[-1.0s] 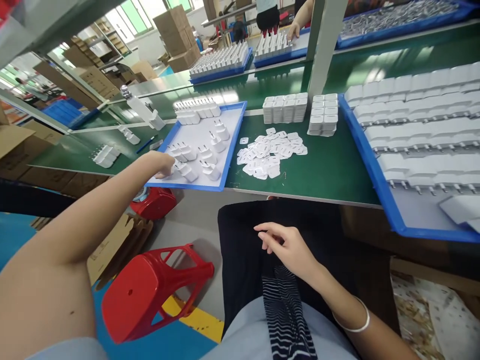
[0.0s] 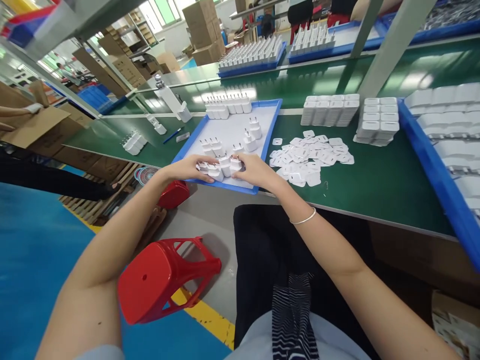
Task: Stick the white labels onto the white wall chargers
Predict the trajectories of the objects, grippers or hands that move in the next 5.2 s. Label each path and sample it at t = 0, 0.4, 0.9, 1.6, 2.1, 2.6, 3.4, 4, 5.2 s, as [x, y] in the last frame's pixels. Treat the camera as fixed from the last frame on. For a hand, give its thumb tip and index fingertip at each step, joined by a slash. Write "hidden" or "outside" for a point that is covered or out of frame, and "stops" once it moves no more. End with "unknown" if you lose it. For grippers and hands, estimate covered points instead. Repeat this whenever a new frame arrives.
pair of white wall chargers: [210, 170] [219, 174] [218, 174] [223, 176] [215, 172] stops
white wall charger: [226, 166] [234, 171] [234, 179] [233, 178] [233, 173] stops
white wall charger: [236, 166] [245, 171] [246, 174] stops
pair of white wall chargers: [212, 148] [212, 148] [212, 148] [212, 148] [212, 149] [213, 151] [224, 162] [225, 164] [220, 165]
white wall charger: [250, 143] [250, 143] [250, 143] [250, 143] [250, 143] [249, 152] [248, 168] [248, 163] [248, 163]
white wall charger: [255, 129] [255, 129] [255, 129] [255, 129] [255, 129] [255, 129] [255, 129] [244, 132] [252, 159]
left hand: [216, 182]/[220, 163] [223, 187]/[227, 168] [223, 185]/[227, 172] [235, 179]/[239, 178] [208, 157]/[209, 136] [219, 159]/[217, 153] [219, 168]/[235, 159] [216, 130]/[235, 163] [213, 147]/[224, 159]
right hand: [234, 176]/[229, 160] [241, 178]/[237, 165] [242, 181]/[234, 171] [243, 188]/[233, 170] [253, 148]/[246, 129] [221, 152]/[225, 143] [249, 162]/[247, 163] [243, 143]/[236, 132] [231, 147]/[243, 156]

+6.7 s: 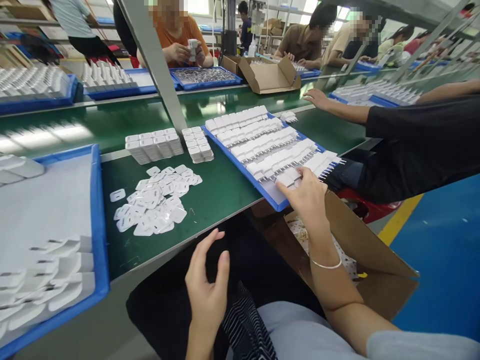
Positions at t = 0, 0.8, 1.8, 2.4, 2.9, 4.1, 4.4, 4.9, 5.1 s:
white USB wall charger: [292, 174] [145, 273] [191, 246] [204, 240] [206, 240] [200, 242] [189, 254] [197, 244] [199, 240]
white USB wall charger: [284, 180] [131, 305] [177, 271] [194, 264] [198, 264] [189, 265] [168, 273] [185, 265] [188, 267]
white square label: hidden [169, 227] [196, 221] [213, 232] [209, 239] [199, 241] [189, 252] [197, 243] [199, 238]
white square label: hidden hidden hidden hidden hidden hidden [196, 233] [204, 254] [188, 265]
left hand: [226, 251]/[217, 230] [162, 273]/[146, 258] [206, 252]/[188, 232] [213, 246]/[200, 225] [213, 248]/[203, 225] [211, 249]/[197, 230] [203, 271]/[196, 237] [211, 253]/[195, 229] [213, 254]/[196, 230]
right hand: [279, 183]/[295, 170] [171, 233]/[163, 232] [197, 223]/[190, 220] [212, 238]/[207, 225] [207, 241]/[201, 232] [198, 242]/[207, 219] [199, 239]/[196, 228] [208, 251]/[197, 239] [196, 265]/[184, 256]

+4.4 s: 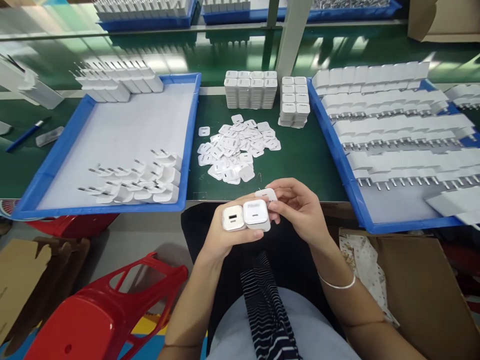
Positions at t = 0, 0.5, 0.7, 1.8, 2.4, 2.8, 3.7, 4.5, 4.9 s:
white USB wall charger: [256, 213] [263, 207] [266, 204] [263, 204] [264, 211] [272, 213] stops
white USB wall charger: [233, 218] [245, 218] [246, 221] [248, 221] [251, 227] [254, 226] [254, 230] [254, 237] [256, 235]
white square label: [256, 211] [263, 206] [266, 202] [263, 203] [265, 210] [273, 214] stops
white square label: [266, 196] [273, 222] [253, 222] [250, 221] [252, 227] [254, 225] [256, 230] [257, 236] [258, 235]
left hand: [266, 237]/[266, 199] [272, 222]/[268, 192] [273, 224]/[268, 193] [269, 223]/[265, 194] [270, 225]/[269, 199] [281, 226]/[279, 202] [282, 241]/[281, 210] [272, 234]/[278, 207] [272, 232]/[276, 207]
right hand: [268, 203]/[268, 190] [275, 222]/[275, 205] [258, 226]/[254, 213] [252, 223]/[252, 210] [251, 228]/[275, 212] [262, 224]/[280, 212] [267, 237]/[273, 245] [263, 243]/[259, 229] [264, 240]/[262, 228]

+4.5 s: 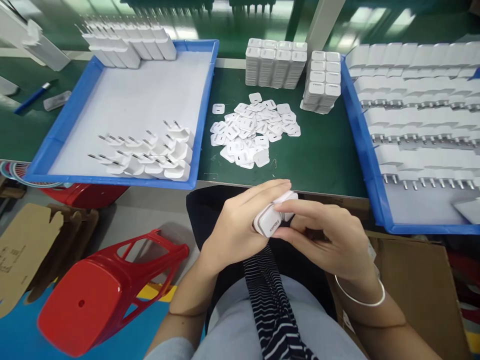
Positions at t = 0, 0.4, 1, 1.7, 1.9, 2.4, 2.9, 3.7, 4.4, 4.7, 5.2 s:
white USB wall charger: [286, 203] [286, 203] [287, 195] [294, 200] [295, 200] [294, 201] [286, 200] [289, 213] hidden hidden hidden
white USB wall charger: [266, 221] [268, 220] [269, 215] [273, 223] [274, 224] [275, 227] [269, 215] [270, 216] [275, 223] [276, 226] [278, 226]
white square label: [270, 221] [271, 220] [272, 215] [276, 223] [278, 224] [278, 226] [272, 215] [276, 216] [280, 221] stops
left hand: [286, 220]/[297, 193] [285, 219]/[294, 193] [286, 212]/[298, 187] [290, 216]/[305, 187] [288, 215]/[301, 188] [283, 216]/[302, 191] [283, 214]/[296, 193] [282, 221]/[295, 223] [278, 232]/[292, 234] [276, 235]/[297, 237] [278, 227]/[294, 228]
right hand: [276, 228]/[274, 213] [277, 225]/[277, 213] [278, 223]/[275, 212] [282, 225]/[281, 211] [283, 223]/[281, 210] [282, 230]/[281, 221] [276, 224]/[286, 229] [280, 226]/[269, 212] [282, 233]/[274, 216] [285, 237]/[282, 222] [279, 226]/[284, 223]

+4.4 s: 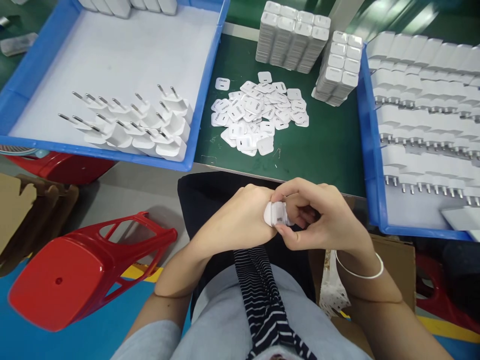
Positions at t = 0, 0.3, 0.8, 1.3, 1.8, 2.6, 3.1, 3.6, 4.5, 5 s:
white USB wall charger: hidden hidden hidden hidden [292, 165] [307, 122] [230, 67] [145, 104] [147, 100] [147, 100]
white USB wall charger: [272, 214] [274, 217] [274, 218] [275, 215] [268, 172] [248, 212] [215, 207] [212, 223] [315, 246] [334, 262]
white square label: hidden hidden hidden hidden [298, 161] [314, 120] [202, 53] hidden hidden hidden
white square label: [278, 213] [279, 216] [279, 217] [279, 214] [268, 170] [249, 213] [215, 206] [212, 222] [301, 245] [312, 261]
left hand: [274, 224]/[289, 226] [272, 226]/[294, 230] [275, 218]/[291, 221] [276, 212]/[288, 212] [310, 189]/[301, 153] [266, 199]/[282, 166] [239, 204]/[231, 172] [238, 226]/[231, 205] [312, 260]/[333, 231] [316, 263]/[344, 253]
right hand: [280, 225]/[275, 207] [282, 229]/[282, 214] [277, 217]/[283, 214] [279, 210]/[283, 207] [293, 193]/[309, 156] [304, 142]/[333, 106] [216, 70]/[227, 31] [110, 116]/[134, 112] [322, 247]/[312, 224] [330, 267]/[330, 245]

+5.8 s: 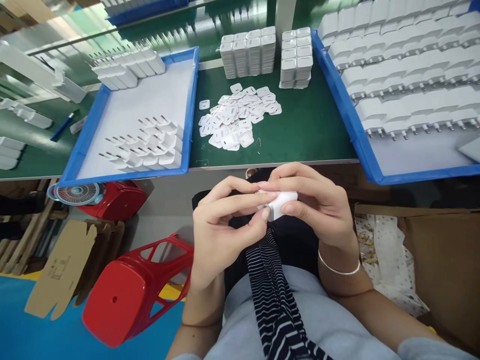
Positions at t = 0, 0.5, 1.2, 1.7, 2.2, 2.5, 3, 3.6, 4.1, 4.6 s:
white USB wall charger: [281, 204] [280, 198] [278, 195] [275, 170] [283, 132] [277, 132] [278, 119] [279, 119] [274, 129] [256, 151]
white square label: [265, 210] [262, 191] [260, 196] [261, 166] [267, 125] [260, 130] [256, 120] [315, 110] [306, 125] [295, 136]
left hand: [269, 209]/[282, 196] [266, 203]/[279, 190] [260, 201]/[277, 184] [261, 175]/[269, 154] [268, 126]/[272, 116] [261, 122]/[260, 117] [249, 121]/[244, 110] [294, 110]/[264, 105] [277, 139]/[272, 119] [261, 167]/[255, 143]
right hand: [281, 206]/[262, 187] [278, 203]/[264, 183] [277, 200]/[265, 179] [273, 176]/[265, 157] [285, 142]/[285, 119] [280, 138]/[277, 122] [288, 129]/[287, 108] [317, 111]/[318, 116] [307, 125]/[308, 129] [297, 143]/[299, 119]

